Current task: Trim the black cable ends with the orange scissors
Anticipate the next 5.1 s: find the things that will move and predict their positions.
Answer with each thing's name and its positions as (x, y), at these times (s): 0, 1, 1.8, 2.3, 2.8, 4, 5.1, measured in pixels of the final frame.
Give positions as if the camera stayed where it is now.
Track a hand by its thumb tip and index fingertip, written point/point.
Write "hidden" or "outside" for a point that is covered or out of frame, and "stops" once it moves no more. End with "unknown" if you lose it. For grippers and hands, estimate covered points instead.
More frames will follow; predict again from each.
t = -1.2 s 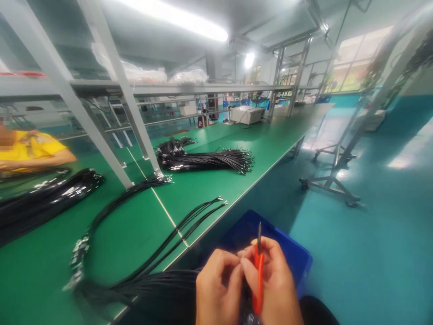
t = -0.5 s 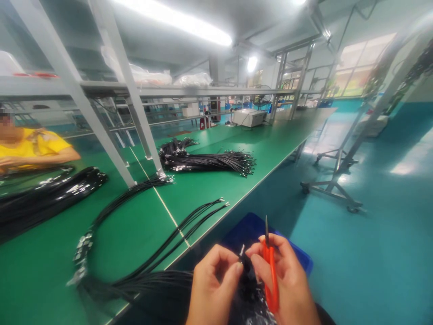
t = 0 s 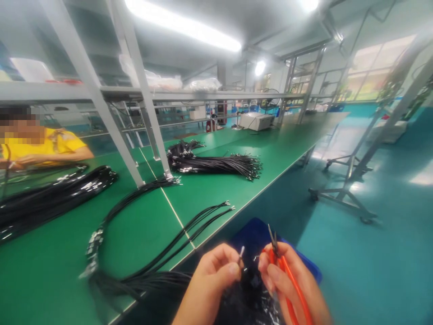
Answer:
orange scissors: (283, 273) (315, 264) (283, 271) (292, 275) (283, 280) (277, 278) (275, 275)
black cable: (200, 232) (198, 231) (259, 258) (258, 261) (254, 268) (249, 264) (240, 260)
left hand: (241, 263)/(239, 266) (200, 228)/(202, 229) (255, 260)/(259, 269) (257, 269)/(256, 278) (258, 269)/(255, 270) (252, 258)/(245, 261) (243, 264)/(239, 274)
right hand: (262, 257)/(266, 248) (292, 237)/(293, 234) (261, 253)/(269, 244) (270, 249)/(279, 242) (261, 259)/(264, 257) (258, 262)/(263, 263) (250, 254)/(259, 248)

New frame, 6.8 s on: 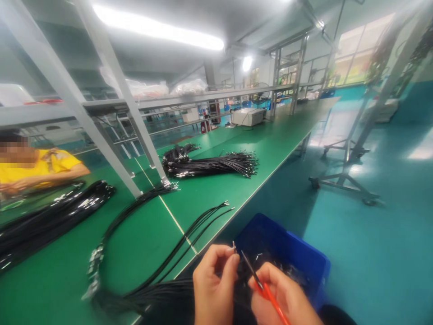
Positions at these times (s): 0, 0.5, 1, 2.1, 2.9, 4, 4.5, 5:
orange scissors: hidden (261, 289) (275, 279) (281, 269) hidden hidden (300, 248) (295, 271)
black cable: (235, 253) (241, 256) (243, 252) (244, 257) (243, 257) (255, 256) hidden hidden
black cable: (206, 227) (206, 227) (206, 227) (206, 227) (206, 227) (206, 227) (206, 231) (262, 263)
left hand: (235, 254)/(236, 258) (240, 257)/(243, 265) (242, 255)/(245, 263) (246, 261)/(242, 270) (242, 261)/(240, 269) (254, 262)/(259, 270) (206, 227)/(209, 226) (262, 265)/(266, 263)

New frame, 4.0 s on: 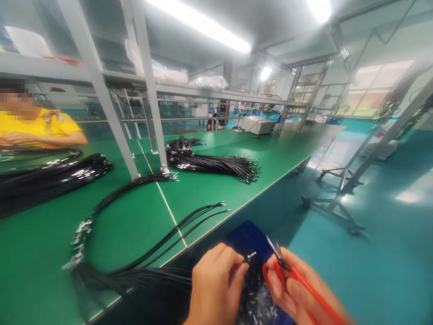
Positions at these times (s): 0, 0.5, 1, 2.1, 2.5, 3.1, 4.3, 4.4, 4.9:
orange scissors: hidden (296, 261) (286, 283) (268, 288) (267, 291) (270, 286) (268, 283) (265, 283) (270, 283)
black cable: (199, 223) (199, 226) (260, 268) (245, 283) (241, 279) (238, 277) (227, 268) (230, 267) (237, 269)
left hand: (244, 266)/(247, 275) (199, 222)/(202, 222) (253, 270)/(257, 269) (249, 291)/(232, 285) (240, 265)/(236, 277) (233, 259)/(232, 259) (220, 253)/(222, 259) (224, 261)/(225, 263) (234, 270)/(239, 280)

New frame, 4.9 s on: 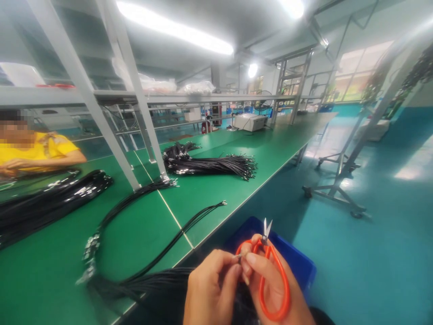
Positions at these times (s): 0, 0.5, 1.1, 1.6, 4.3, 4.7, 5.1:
orange scissors: (270, 268) (279, 268) (275, 278) (275, 269) hidden (253, 283) (256, 277)
black cable: (237, 259) (244, 264) (240, 269) (238, 271) (230, 250) (234, 252) (236, 252)
left hand: (238, 263)/(243, 271) (237, 264)/(243, 273) (243, 275)/(239, 286) (240, 278)/(237, 286) (231, 253)/(232, 258) (234, 255)/(236, 263) (235, 255)/(237, 261)
right hand: (251, 252)/(252, 247) (253, 253)/(259, 248) (246, 256)/(255, 257) (244, 253)/(253, 251) unknown

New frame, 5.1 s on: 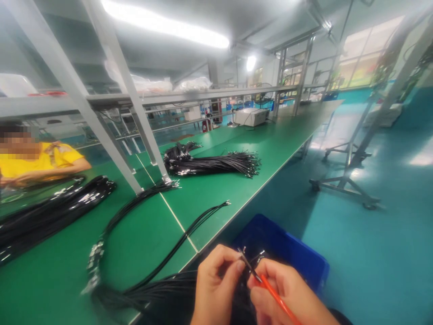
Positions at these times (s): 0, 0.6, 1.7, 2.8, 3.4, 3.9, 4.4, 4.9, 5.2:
orange scissors: (265, 284) (285, 271) (269, 277) (264, 281) (281, 295) (291, 273) (299, 253) (301, 271) (304, 278)
black cable: (242, 256) (245, 257) (248, 264) (236, 262) (242, 263) (260, 271) hidden hidden hidden
black cable: (202, 221) (202, 221) (202, 221) (202, 221) (202, 221) (202, 221) (198, 223) (270, 253) (268, 266)
left hand: (242, 260)/(244, 267) (245, 262)/(247, 269) (245, 268)/(248, 280) (236, 267)/(232, 275) (243, 266)/(238, 275) (252, 271)/(256, 278) (203, 216)/(202, 215) (263, 253)/(264, 263) (263, 270)/(257, 281)
right hand: (241, 287)/(251, 289) (255, 258)/(265, 249) (251, 254)/(256, 251) (253, 289)/(243, 292) (287, 322)/(258, 308) unknown

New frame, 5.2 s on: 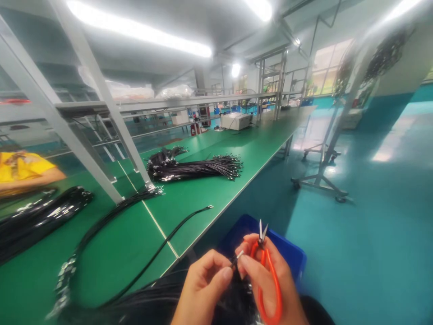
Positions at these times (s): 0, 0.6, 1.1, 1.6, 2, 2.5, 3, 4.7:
orange scissors: (267, 269) (254, 279) (253, 276) (251, 270) (248, 270) (250, 273) (235, 278) (227, 290)
black cable: (235, 262) (222, 271) (211, 275) (209, 267) (208, 264) (208, 265) (205, 263) (204, 256)
left hand: (235, 266)/(231, 278) (229, 267)/(229, 270) (222, 255)/(225, 265) (213, 260)/(220, 252) (221, 267)/(225, 270) (220, 266)/(218, 277) (215, 265)/(214, 274) (212, 261)/(210, 263)
right hand: (240, 253)/(247, 241) (233, 261)/(236, 254) (232, 262)/(234, 258) (229, 256)/(233, 249) (230, 253)/(232, 250) (225, 252)/(232, 248) (228, 260)/(223, 264) (206, 296)/(217, 283)

